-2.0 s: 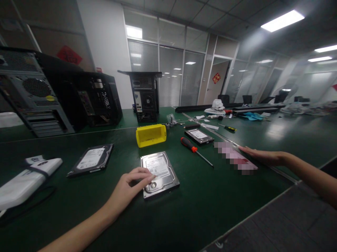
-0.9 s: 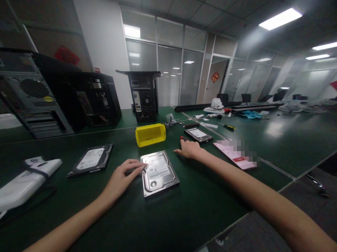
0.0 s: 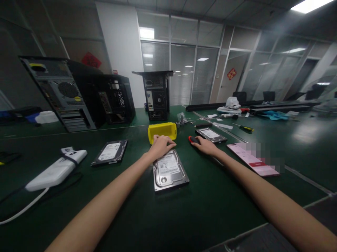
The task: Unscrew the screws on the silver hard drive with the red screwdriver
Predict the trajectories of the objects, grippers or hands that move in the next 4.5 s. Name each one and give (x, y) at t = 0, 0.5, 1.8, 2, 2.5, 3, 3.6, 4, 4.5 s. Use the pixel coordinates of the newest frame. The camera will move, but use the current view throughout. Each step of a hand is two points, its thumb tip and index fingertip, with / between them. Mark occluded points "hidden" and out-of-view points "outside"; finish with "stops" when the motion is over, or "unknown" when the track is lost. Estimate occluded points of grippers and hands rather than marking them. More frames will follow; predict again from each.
left hand: (176, 145)/(176, 146) (177, 149)/(176, 149) (176, 151)/(175, 150) (176, 151)/(175, 151) (175, 149)/(174, 150) (176, 151)/(175, 151) (179, 150)/(174, 151) stops
right hand: (192, 143)/(195, 139) (191, 145)/(194, 141) (191, 146)/(194, 141) (191, 146)/(193, 141) (191, 146)/(193, 141) (192, 146)/(193, 142) (192, 146)/(193, 142) (191, 146)/(193, 141) (193, 133)/(194, 131)

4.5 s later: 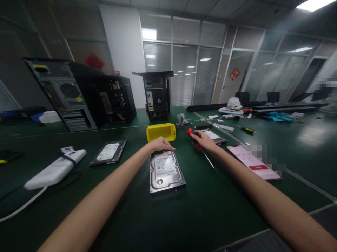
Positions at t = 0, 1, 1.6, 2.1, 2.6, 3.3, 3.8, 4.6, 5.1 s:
red and black screwdriver: (198, 144) (176, 116) (173, 121) (172, 122) (173, 122) (172, 123) stops
right hand: (191, 134)/(193, 132) (171, 107)/(173, 93) (167, 116)/(171, 103) (165, 118)/(170, 105) (167, 117)/(172, 104) (164, 119)/(170, 105) (164, 107)/(167, 105) (159, 109)/(166, 104) (159, 110)/(165, 104)

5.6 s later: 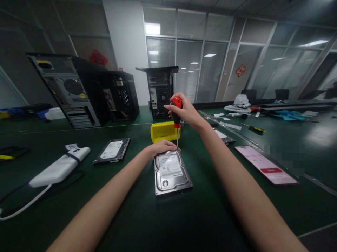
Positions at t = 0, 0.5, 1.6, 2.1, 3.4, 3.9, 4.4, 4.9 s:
left hand: (179, 150)/(180, 151) (179, 150)/(180, 151) (179, 149)/(180, 152) (179, 149)/(180, 153) (178, 147)/(178, 151) (166, 158)/(161, 142) (165, 163)/(159, 145) (167, 164)/(161, 147)
right hand: (166, 107)/(172, 101) (170, 104)/(174, 101) (168, 106)/(174, 98) (170, 103)/(173, 100) (178, 97)/(172, 99) (174, 100)/(170, 98) (180, 99)/(173, 100) (178, 104)/(177, 107)

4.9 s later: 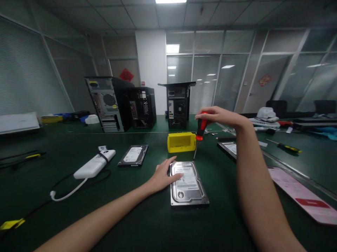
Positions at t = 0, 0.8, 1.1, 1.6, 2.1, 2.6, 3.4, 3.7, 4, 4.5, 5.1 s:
left hand: (182, 174)/(176, 157) (182, 174)/(178, 157) (183, 175)/(178, 157) (182, 173)/(175, 157) (182, 172)/(174, 156) (182, 172)/(176, 157) (198, 163)/(193, 163) stops
right hand: (196, 118)/(195, 120) (190, 120)/(190, 121) (192, 122)/(187, 113) (192, 118)/(190, 120) (195, 117)/(195, 120) (185, 118)/(193, 124) (197, 122)/(197, 118) (193, 120)/(193, 117) (193, 121)/(191, 117) (193, 121)/(190, 117) (196, 123)/(193, 119)

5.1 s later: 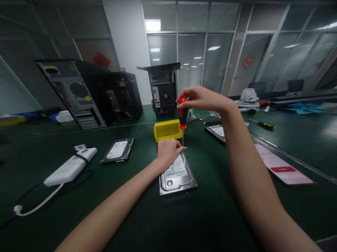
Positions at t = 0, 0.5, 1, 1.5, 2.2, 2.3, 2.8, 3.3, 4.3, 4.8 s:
left hand: (186, 147)/(181, 148) (185, 147)/(181, 148) (184, 147)/(181, 148) (184, 147)/(181, 148) (176, 144)/(177, 148) (177, 147)/(179, 148) (178, 146)/(180, 148) (180, 148)/(182, 148) (181, 149)/(184, 148) (153, 156)/(155, 148)
right hand: (179, 108)/(177, 105) (185, 100)/(183, 97) (181, 104)/(179, 100) (181, 103)/(179, 101) (181, 103)/(179, 101) (181, 103)/(179, 100) (181, 103)/(179, 100) (181, 104)/(179, 101) (175, 105)/(176, 102) (176, 97)/(177, 106)

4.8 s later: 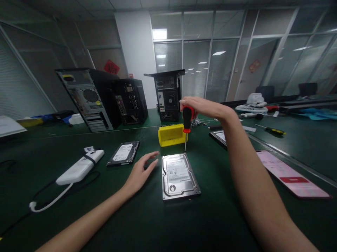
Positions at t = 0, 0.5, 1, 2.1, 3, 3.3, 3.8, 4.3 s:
left hand: (157, 160)/(159, 152) (160, 169)/(162, 157) (160, 173)/(162, 157) stops
right hand: (180, 104)/(181, 112) (176, 111)/(178, 112) (178, 116)/(179, 110) (179, 114)/(180, 109) (180, 111)/(178, 109) stops

